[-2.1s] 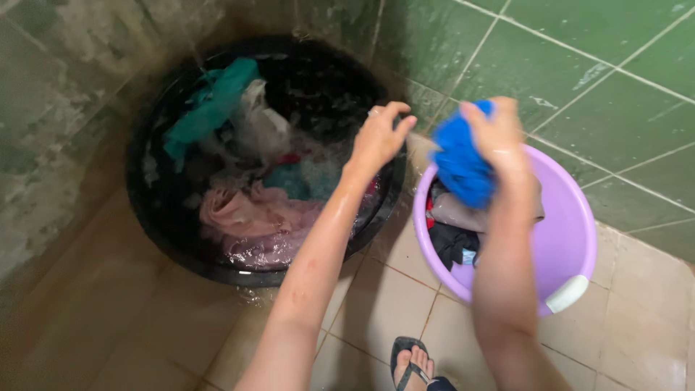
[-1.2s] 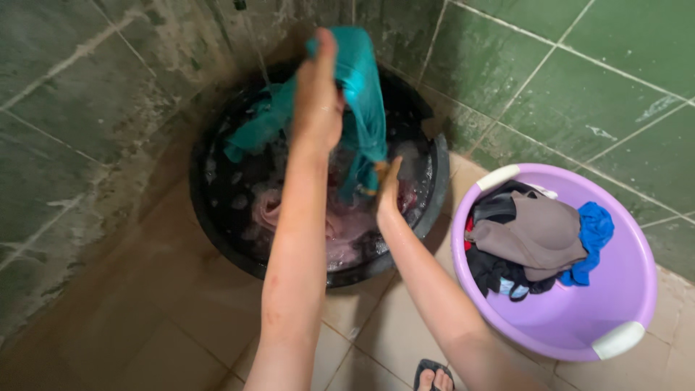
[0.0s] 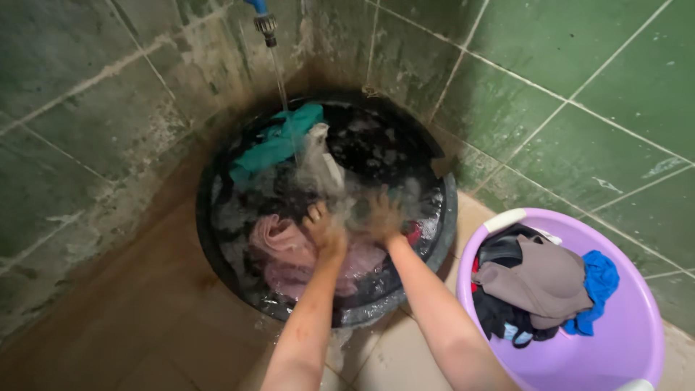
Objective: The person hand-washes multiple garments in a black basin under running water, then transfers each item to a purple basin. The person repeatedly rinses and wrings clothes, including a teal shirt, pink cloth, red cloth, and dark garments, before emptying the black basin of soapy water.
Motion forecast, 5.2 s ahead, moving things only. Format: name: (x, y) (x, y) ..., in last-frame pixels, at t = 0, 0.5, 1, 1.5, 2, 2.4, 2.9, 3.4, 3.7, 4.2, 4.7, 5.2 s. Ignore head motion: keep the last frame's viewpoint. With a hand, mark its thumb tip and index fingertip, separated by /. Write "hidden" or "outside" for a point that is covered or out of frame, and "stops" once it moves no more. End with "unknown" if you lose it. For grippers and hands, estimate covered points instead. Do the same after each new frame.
teal printed garment: (354, 212) (366, 154) (375, 202) (364, 207) (391, 179) (393, 172) (499, 206) (592, 313) stops
pink striped garment: (299, 279) (299, 279) (299, 279) (299, 279) (299, 279) (299, 279) (299, 279) (354, 260) (376, 191) (355, 201) (361, 216) (389, 165)
left hand: (343, 211)/(335, 204) (321, 111)/(340, 117) (369, 178)/(369, 185) (349, 214)/(339, 210) (365, 137)/(375, 156) (382, 154)/(380, 163) (404, 214)/(406, 213) (373, 230)/(370, 227) (379, 126)/(388, 129) (311, 168)/(308, 177) (351, 217)/(344, 211) (367, 119)/(368, 145)
right hand: (353, 219)/(369, 191) (420, 161)/(407, 154) (399, 166)/(404, 173) (367, 218)/(380, 194) (420, 153)/(395, 148) (400, 158)/(396, 164) (565, 151)/(549, 157) (503, 210)/(505, 196) (402, 186)/(377, 186) (383, 190)/(392, 187) (355, 212)/(365, 208) (433, 155)/(396, 151)

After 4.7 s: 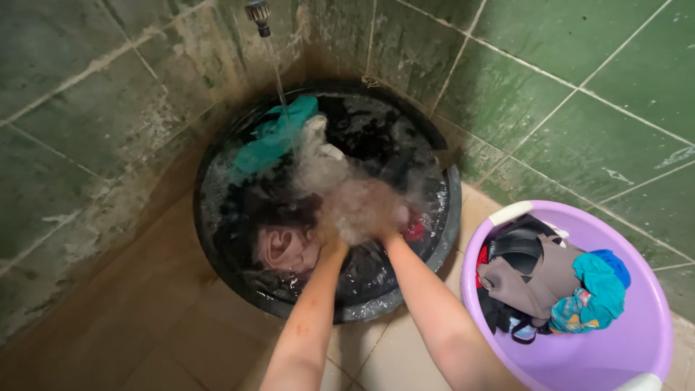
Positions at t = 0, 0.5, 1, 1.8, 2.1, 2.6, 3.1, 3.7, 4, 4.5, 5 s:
pink striped garment: (361, 209) (389, 158) (390, 166) (567, 275) (588, 293) stops
plain pink garment: (287, 248) (287, 248) (287, 248) (287, 248) (312, 258) (328, 213) (353, 249) (336, 204) (367, 205) (352, 222) (348, 190)
left hand: (351, 211)/(344, 204) (365, 109)/(366, 136) (373, 154)/(378, 157) (334, 239)/(339, 238) (326, 247)/(324, 240) (310, 124)/(321, 112) (353, 186)/(365, 192) (376, 196)/(377, 202) (309, 182)/(325, 178) (320, 206)/(334, 198) (322, 131)/(352, 131)
right hand: (354, 205)/(365, 200) (434, 146)/(396, 142) (390, 153)/(387, 167) (629, 212)/(642, 191) (569, 228)/(584, 214) (391, 175)/(366, 171) (349, 176)/(357, 182) (379, 195)/(377, 198) (435, 171)/(432, 171) (396, 184)/(394, 179) (354, 193)/(348, 193)

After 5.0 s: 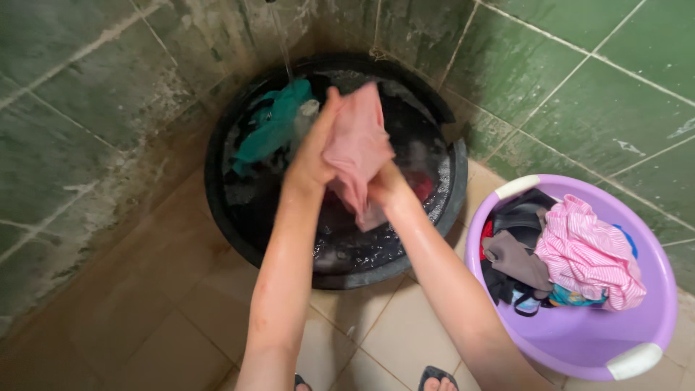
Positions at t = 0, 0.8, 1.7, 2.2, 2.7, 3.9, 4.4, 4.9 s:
plain pink garment: (357, 147) (336, 182) (388, 128) (393, 154) (484, 166) (512, 225) stops
red garment: (418, 187) (418, 187) (418, 187) (418, 187) (418, 187) (396, 122) (372, 179) (356, 167)
left hand: (331, 95)/(361, 97) (359, 194)/(338, 164) (378, 124)/(381, 95) (380, 141)/(384, 136) (418, 220)/(431, 177) (351, 80)/(357, 87) (369, 153)/(376, 159) (338, 166)/(329, 163)
right hand: (360, 164)/(353, 164) (357, 186)/(376, 159) (423, 131)/(392, 133) (406, 126)/(413, 141) (496, 131)/(504, 137) (438, 113)/(421, 102) (386, 133)/(383, 149) (363, 178)/(369, 154)

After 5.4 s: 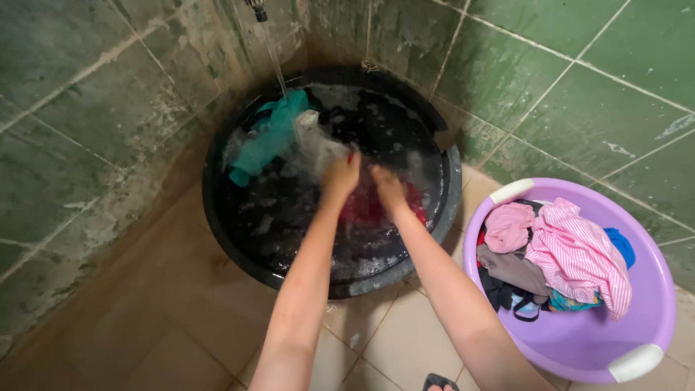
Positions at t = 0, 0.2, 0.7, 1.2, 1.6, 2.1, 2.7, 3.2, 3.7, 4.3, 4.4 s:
red garment: (371, 202) (378, 139) (395, 137) (463, 160) (577, 220) stops
pale lavender-white garment: hidden hidden hidden hidden hidden (371, 217) (369, 171) (351, 196) (407, 143) (366, 195) (364, 197)
left hand: (358, 152)/(351, 165) (355, 81)/(378, 89) (378, 129)/(388, 127) (416, 142)/(431, 158) (396, 192)/(381, 184) (384, 198)/(374, 193) (326, 123)/(315, 132) (350, 203)/(349, 177) (351, 157)/(346, 144) (359, 193)/(353, 186) (358, 194)/(353, 187)
right hand: (373, 170)/(369, 170) (404, 144)/(367, 150) (392, 123)/(387, 133) (469, 120)/(463, 140) (570, 184)/(605, 181) (404, 164)/(396, 169) (406, 149)/(408, 156) (367, 213)/(375, 188) (431, 115)/(436, 83) (371, 192)/(380, 179) (367, 200)/(369, 183)

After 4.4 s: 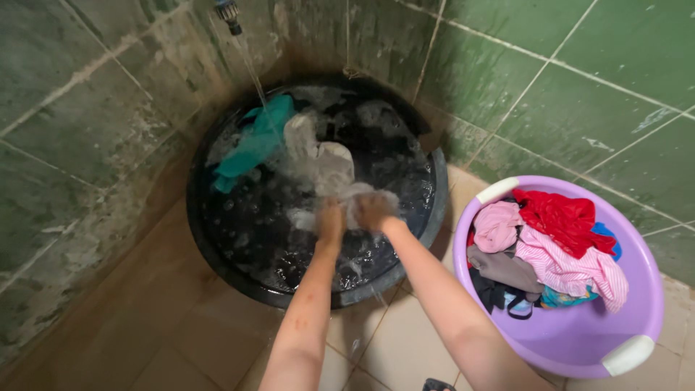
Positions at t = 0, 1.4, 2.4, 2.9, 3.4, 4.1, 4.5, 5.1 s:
pale lavender-white garment: (350, 206) (513, 189) (536, 248) stops
white patterned garment: (320, 155) (325, 164) (319, 176) (345, 185) (319, 201) (328, 202) (340, 203) (390, 157)
left hand: (344, 203)/(338, 196) (356, 162)/(343, 163) (291, 148)/(315, 146) (346, 183)/(331, 174) (280, 173)/(287, 172) (316, 199)/(306, 177) (351, 242)/(343, 202) (346, 160)/(348, 129)
right hand: (354, 209)/(355, 191) (503, 152)/(524, 147) (295, 176)/(305, 172) (355, 196)/(357, 178) (365, 213)/(363, 198) (350, 186)/(360, 197) (346, 202)/(344, 184) (442, 110)/(439, 111)

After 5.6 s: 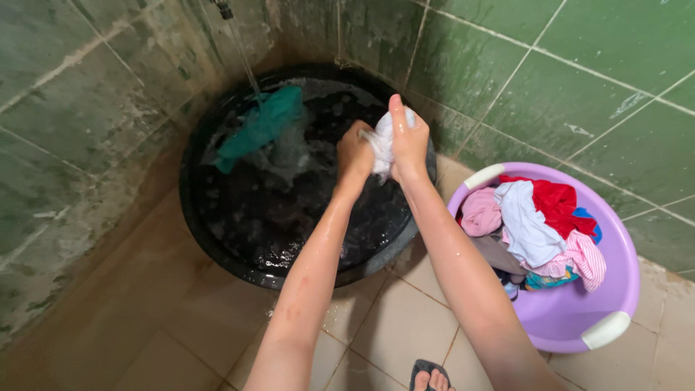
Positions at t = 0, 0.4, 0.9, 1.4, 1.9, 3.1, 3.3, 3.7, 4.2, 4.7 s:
white patterned garment: (386, 139) (400, 167) (511, 192) stops
black garment: hidden hidden hidden hidden (347, 142) (363, 164) (369, 132) (370, 140) (432, 177) (464, 229)
left hand: (367, 133)/(371, 132) (385, 175)/(392, 165) (340, 191)/(322, 167) (332, 221)/(324, 197) (328, 156)/(308, 147) (361, 129)/(358, 121) (346, 102)/(343, 102) (355, 128)/(365, 133) (412, 149)/(422, 165) (353, 218)/(342, 184)
right hand: (397, 97)/(392, 118) (394, 129)/(401, 143) (425, 150)/(437, 141) (324, 171)/(335, 154) (351, 113)/(355, 105) (373, 152)/(365, 155) (388, 118)/(376, 115) (362, 124)/(366, 126) (429, 138)/(435, 142) (449, 187)/(455, 190)

